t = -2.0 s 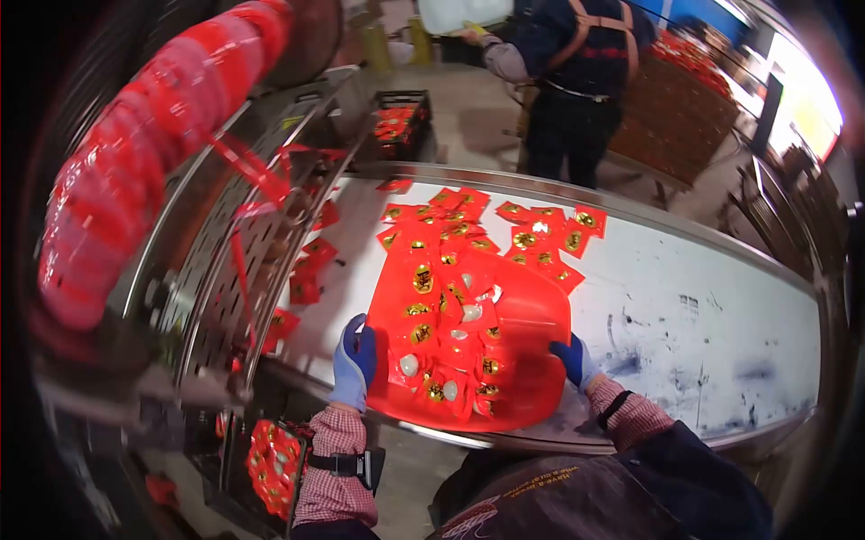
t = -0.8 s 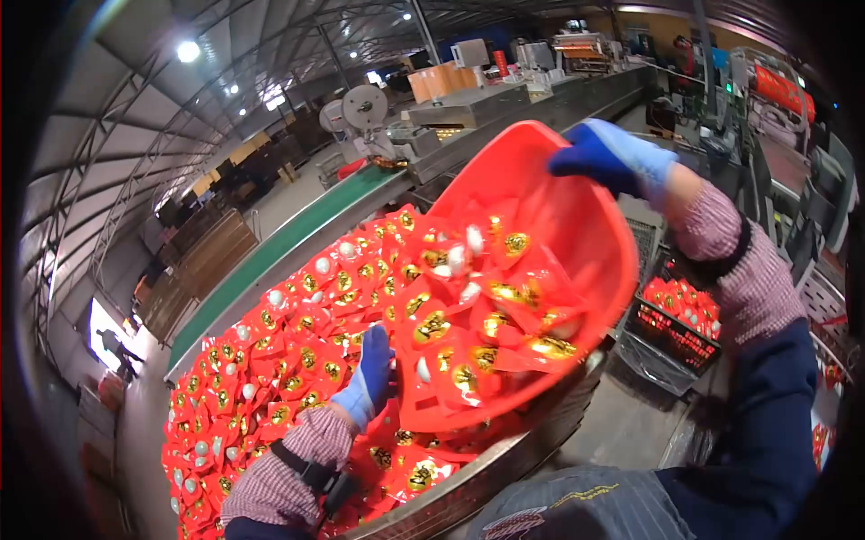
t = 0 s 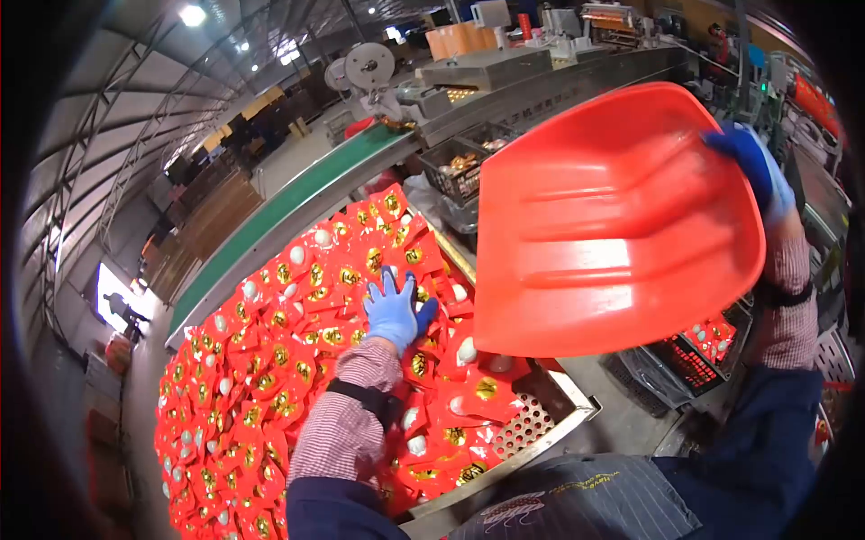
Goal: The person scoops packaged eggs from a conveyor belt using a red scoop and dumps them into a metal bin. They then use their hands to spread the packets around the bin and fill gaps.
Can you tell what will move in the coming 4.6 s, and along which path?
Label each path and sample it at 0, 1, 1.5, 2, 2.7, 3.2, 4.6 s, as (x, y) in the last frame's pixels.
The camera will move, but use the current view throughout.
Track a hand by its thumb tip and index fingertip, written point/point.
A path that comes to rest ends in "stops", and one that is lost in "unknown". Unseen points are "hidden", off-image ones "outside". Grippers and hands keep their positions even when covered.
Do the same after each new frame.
red plastic scoop: (615, 227) (600, 315) (611, 322) (598, 323) (587, 320) (592, 318) (594, 310)
left hand: (433, 302)/(408, 273) (420, 245)/(415, 230) (374, 241)/(357, 229) (396, 245)/(391, 231) (343, 256)/(341, 250) (373, 240)/(372, 232) (339, 224)/(329, 213)
right hand: (709, 143)/(704, 140) (696, 339)/(687, 339) (700, 349)/(689, 349) (685, 347)/(675, 346) (677, 336)/(665, 337) (676, 342)/(665, 341) (675, 339)/(662, 334)

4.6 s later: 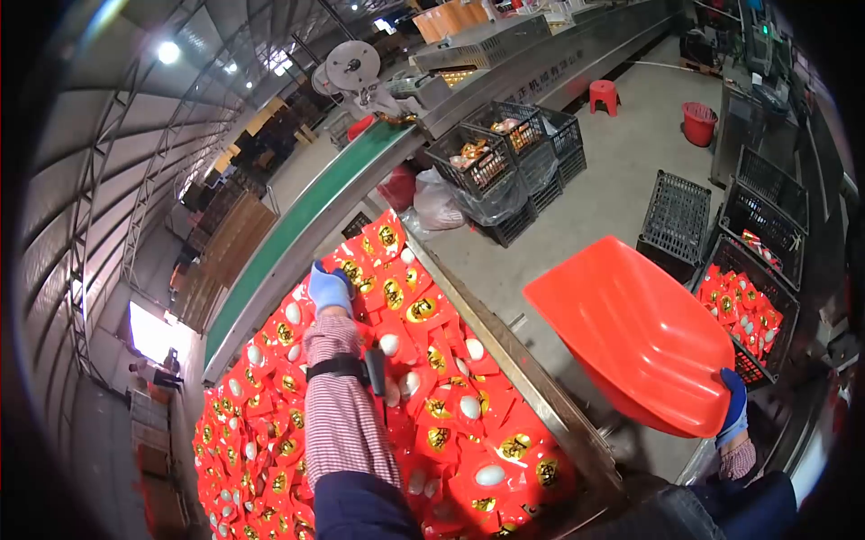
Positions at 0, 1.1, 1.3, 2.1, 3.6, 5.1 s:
red plastic scoop: (638, 337) (631, 345) (636, 344) (634, 346) (629, 343) outside
left hand: (333, 268)/(320, 257) (358, 291)/(360, 279) (360, 290)/(367, 281) (342, 254)/(338, 245) (394, 363)/(377, 329) outside

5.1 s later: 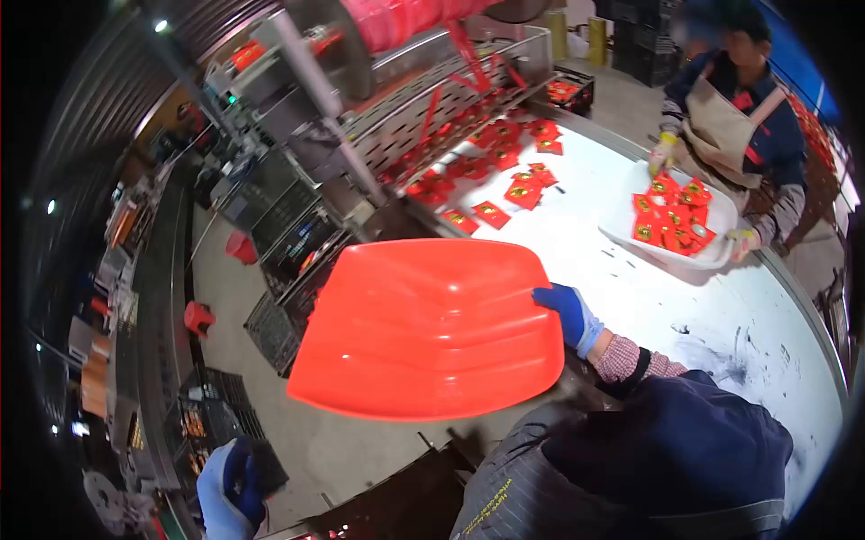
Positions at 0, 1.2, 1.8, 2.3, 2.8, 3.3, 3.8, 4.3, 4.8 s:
red plastic scoop: (430, 328) (649, 256) (516, 195) (515, 198) (506, 193) (506, 205) (520, 227) (523, 240) (522, 235)
batch of red egg packets: hidden (485, 179) (457, 177) (477, 178) (486, 180) (480, 177) (505, 195) (526, 225) (513, 226)
left hand: (251, 464)/(245, 446) (477, 260)/(477, 254) (427, 170)/(417, 159) (470, 190)/(468, 180) (468, 159)/(465, 154) (468, 167)/(469, 146) (487, 181)/(476, 166) (500, 213)/(487, 204) (438, 169)/(423, 157)
right hand: (539, 291)/(523, 289) (715, 248)/(716, 248) (566, 192)/(575, 189) (568, 198)/(574, 198) (544, 203)/(562, 197) (554, 220)/(553, 221) (582, 256)/(576, 254) (593, 272)/(586, 267) (579, 266)/(575, 258)

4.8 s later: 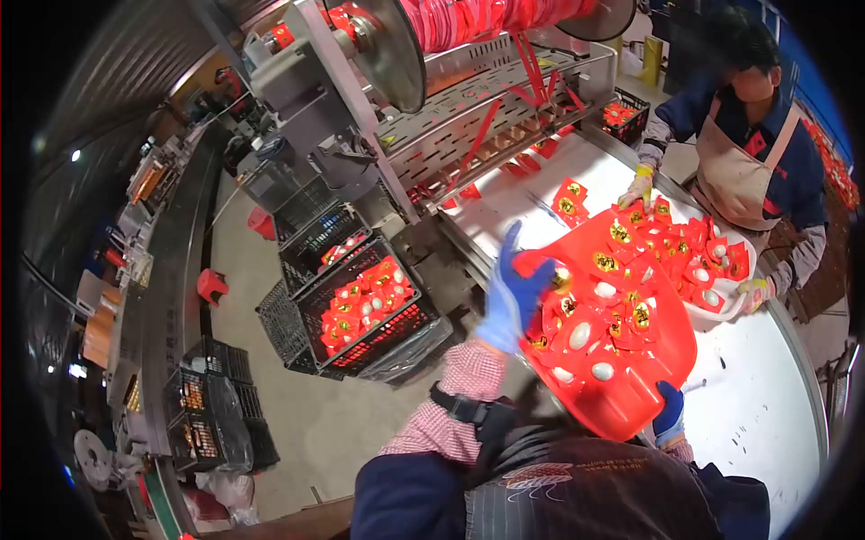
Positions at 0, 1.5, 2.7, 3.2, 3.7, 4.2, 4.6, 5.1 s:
red plastic scoop: (605, 331) hidden (245, 488) (277, 496) (277, 476) (271, 489) stops

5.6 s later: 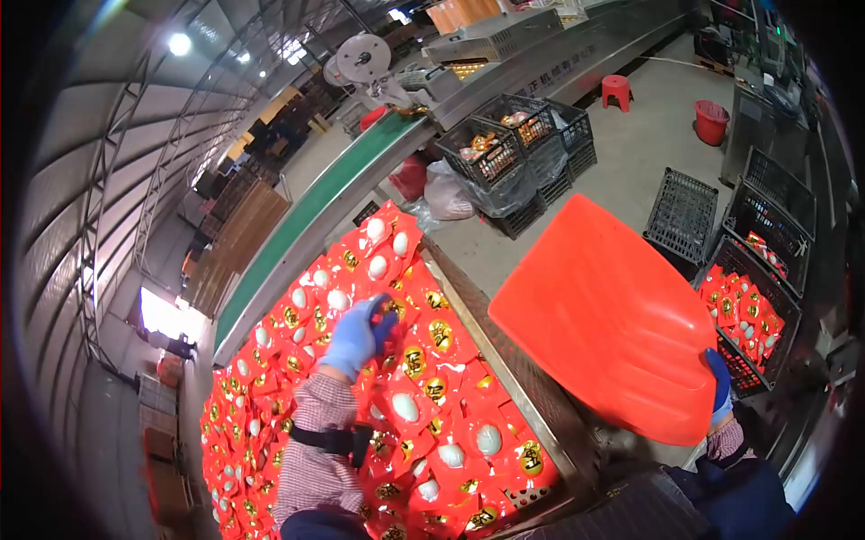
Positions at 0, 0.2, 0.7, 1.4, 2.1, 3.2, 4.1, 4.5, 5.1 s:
red plastic scoop: (604, 321) (602, 322) (596, 323) (606, 328) hidden (602, 329) (609, 324) (608, 320) (668, 364)
left hand: (393, 318)/(381, 300) (410, 323)/(391, 299) (384, 297)/(373, 290) (347, 307)/(341, 321) (345, 247)/(332, 242) (430, 362)/(415, 336) (366, 246)/(362, 228) (455, 371)/(448, 349) (479, 370)/(463, 330)

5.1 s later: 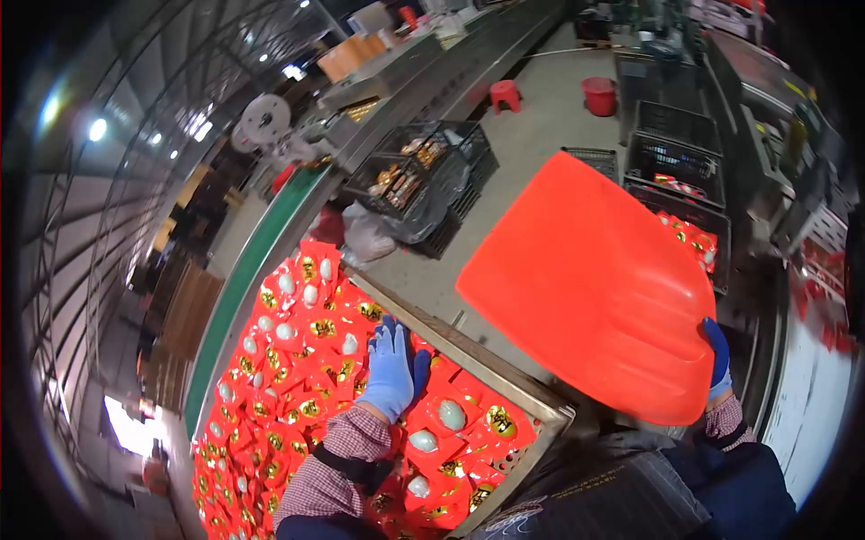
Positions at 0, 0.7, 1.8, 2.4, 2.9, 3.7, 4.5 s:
red plastic scoop: (595, 290) outside (779, 472) (796, 405) (800, 380) (792, 388) (789, 441)
batch of red egg packets: hidden hidden (802, 387) (792, 346) (800, 355) (795, 368) (782, 419)
left hand: (424, 355)/(398, 324) outside (755, 418)/(758, 405) (794, 288)/(794, 263) (786, 366)/(796, 345) (814, 348)/(821, 346) (788, 396)/(788, 377)

